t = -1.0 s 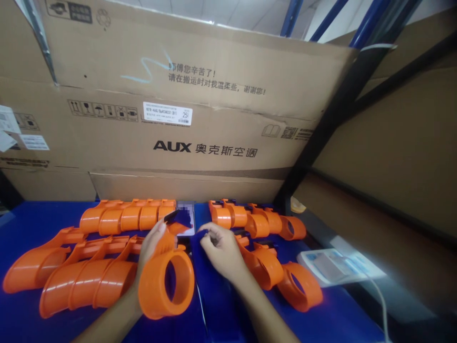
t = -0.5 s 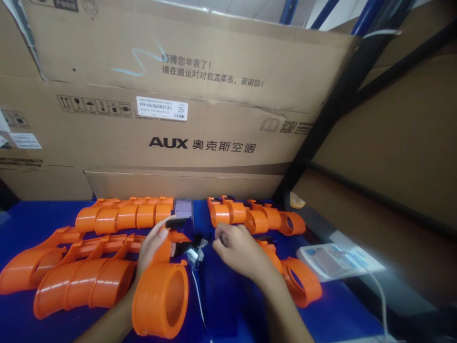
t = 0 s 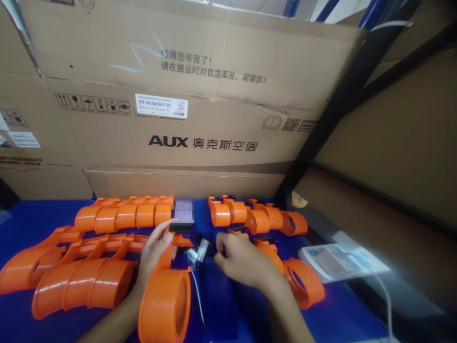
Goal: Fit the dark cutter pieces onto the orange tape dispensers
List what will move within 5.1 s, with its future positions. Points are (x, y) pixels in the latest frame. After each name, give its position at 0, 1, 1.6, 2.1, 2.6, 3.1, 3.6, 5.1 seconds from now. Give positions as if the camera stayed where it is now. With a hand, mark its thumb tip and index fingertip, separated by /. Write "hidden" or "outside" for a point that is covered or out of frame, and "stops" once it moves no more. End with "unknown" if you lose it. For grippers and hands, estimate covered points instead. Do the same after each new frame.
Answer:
orange tape dispenser: (165, 293) (184, 294) (182, 292) (182, 294) (177, 289) (179, 287) (180, 288) (170, 289)
blue plastic end cap: (194, 232) (197, 239) (195, 239) (195, 240) (191, 235) (188, 232) (190, 234) (209, 229)
black roller: (181, 228) (185, 237) (183, 236) (182, 238) (179, 232) stops
serrated metal blade: hidden (185, 231) (183, 230) (183, 231) (180, 226) (176, 224) stops
left hand: (173, 230)/(176, 221) (191, 239)/(191, 235) (190, 237)/(188, 236) (189, 238)/(190, 234) (184, 231)/(186, 230) (181, 227)/(182, 228) (183, 230)/(183, 230) (178, 227)/(179, 234)
right hand: (222, 253)/(222, 256) (198, 247)/(193, 224) (195, 247)/(189, 236) (194, 247)/(188, 239) (192, 245)/(187, 224) (196, 246)/(187, 221) (197, 246)/(188, 226) (209, 229)/(204, 231)

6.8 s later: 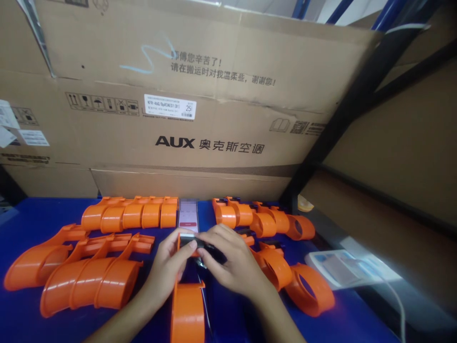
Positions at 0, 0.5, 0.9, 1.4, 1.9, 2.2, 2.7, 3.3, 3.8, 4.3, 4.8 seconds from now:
orange tape dispenser: (187, 300) (180, 295) (174, 294) (178, 295) (186, 299) (188, 302) (188, 299) (175, 291) (176, 293) (178, 287) (191, 260)
black roller: (190, 241) (211, 227) hidden hidden hidden hidden hidden hidden hidden hidden hidden
serrated metal blade: (187, 234) (183, 229) (174, 225) (179, 227) (190, 236) (193, 238) (196, 234) (212, 220) hidden hidden hidden
left hand: (196, 239)/(196, 239) (185, 230)/(187, 236) (177, 228)/(182, 228) (183, 231)/(185, 234) (193, 240)/(193, 236) (197, 242)/(195, 240) (193, 238)/(191, 234) (178, 225)/(180, 227) (179, 228)/(181, 228) (175, 224)/(177, 231) (166, 235)/(174, 212)
right hand: (202, 248)/(195, 239) (218, 231)/(215, 224) (201, 246)/(197, 242) (200, 245)/(197, 249) (204, 240)/(199, 240) (204, 238)/(200, 240) (207, 234)/(204, 236) (221, 224)/(218, 225) (200, 241)/(194, 237) (201, 251)/(192, 241) (210, 247)/(204, 245)

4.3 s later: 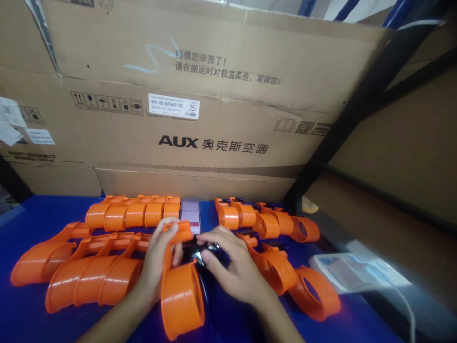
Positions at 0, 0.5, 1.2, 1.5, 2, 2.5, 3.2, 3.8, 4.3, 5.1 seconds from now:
orange tape dispenser: (181, 288) (194, 261) (157, 222) (68, 199) (81, 209) (98, 211) (79, 212) stops
orange tape dispenser: (227, 214) (227, 214) (227, 214) (227, 214) (227, 214) (228, 214) (226, 216) (224, 213) (214, 233) (195, 288)
left hand: (178, 224)/(180, 231) (169, 235)/(177, 211) (148, 245)/(152, 211) (72, 210)/(72, 185) (81, 211)/(95, 197) (110, 211)/(119, 193) (197, 260)/(200, 266) (190, 245)/(192, 244) (185, 243)/(185, 221) (186, 246)/(189, 228)
right hand: (204, 251)/(196, 241) (213, 247)/(208, 245) (224, 233)/(217, 225) (226, 231)/(218, 225) (227, 229)/(219, 226) (227, 222)/(230, 205) (223, 224)/(227, 209) (224, 216)/(232, 203) (229, 241)/(235, 218) (210, 242)/(205, 232)

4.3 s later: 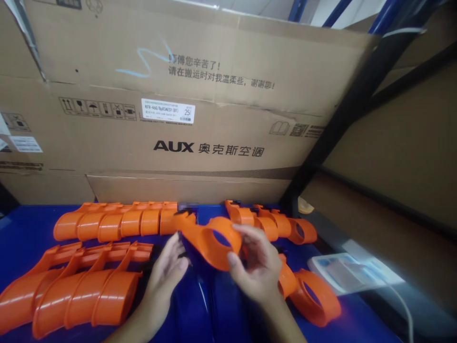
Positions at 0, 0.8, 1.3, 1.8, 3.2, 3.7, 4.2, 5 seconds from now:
orange tape dispenser: (213, 242) (194, 301) (195, 309) (192, 311) hidden hidden hidden (189, 319)
blue plastic end cap: hidden (208, 239) (203, 241) (202, 243) hidden hidden hidden (201, 257)
black roller: hidden (194, 237) (190, 240) (189, 242) hidden hidden hidden (188, 254)
serrated metal blade: hidden (194, 230) (190, 234) (189, 236) hidden hidden hidden (188, 247)
blue plastic end cap: hidden (208, 239) (203, 241) (202, 243) hidden hidden hidden (201, 257)
right hand: (228, 250)/(233, 226) (209, 251)/(203, 240) (206, 259)/(203, 266) (207, 263)/(212, 271) (217, 242)/(214, 237) (192, 270)/(184, 254) (193, 267)/(189, 259) (203, 262)/(196, 238)

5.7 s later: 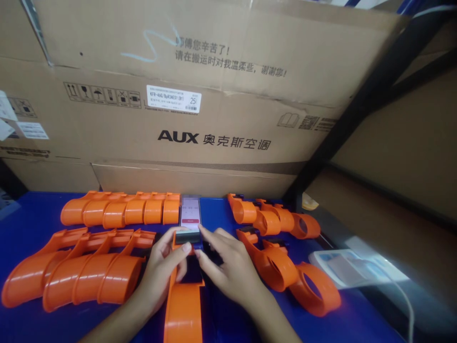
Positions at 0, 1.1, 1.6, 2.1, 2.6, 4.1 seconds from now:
orange tape dispenser: (184, 300) (182, 301) (182, 304) (177, 306) (177, 309) (176, 301)
blue plastic end cap: (199, 241) (198, 242) (201, 247) (222, 229) hidden hidden
black roller: (186, 238) (185, 239) (187, 243) (183, 239) (184, 241) (211, 224)
serrated metal blade: (187, 232) (185, 233) (187, 236) (183, 232) (183, 234) (177, 229)
blue plastic end cap: (199, 241) (198, 242) (201, 247) (222, 229) hidden hidden
left hand: (191, 241)/(191, 239) (191, 240)/(190, 241) (188, 239)/(192, 243) (185, 235)/(187, 237) (186, 236)/(188, 239) (179, 230)/(185, 232)
right hand: (202, 250)/(197, 224) (201, 252)/(196, 226) (206, 250)/(197, 234) (220, 227)/(217, 232) (209, 254)/(203, 251) (219, 228)/(215, 219)

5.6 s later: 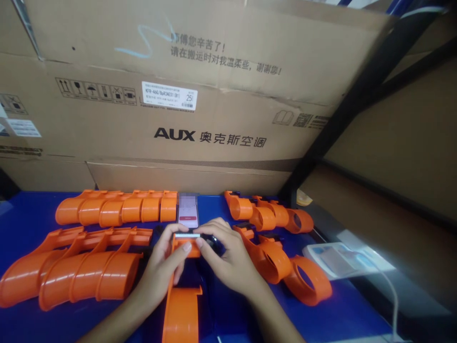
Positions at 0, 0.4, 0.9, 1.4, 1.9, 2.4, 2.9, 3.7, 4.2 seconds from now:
orange tape dispenser: (181, 303) (184, 303) (184, 302) (181, 300) (175, 300) (175, 300) (177, 298) (214, 212) (218, 211)
serrated metal blade: (187, 235) (189, 236) (190, 234) (193, 230) (213, 222) (211, 238) (212, 242) stops
left hand: (188, 240)/(188, 231) (190, 241)/(188, 240) (190, 240)/(187, 238) (186, 236)/(183, 233) (181, 233)/(178, 231) (181, 234)/(180, 234) (179, 232)/(180, 232) (172, 226)/(175, 212) (177, 231)/(182, 225)
right hand: (200, 237)/(194, 236) (200, 236)/(197, 240) (200, 234)/(199, 238) (206, 230)/(204, 233) (222, 218)/(219, 218) (216, 227)/(210, 230) (215, 227)/(210, 232) (221, 219)/(227, 199) (215, 213)/(225, 202)

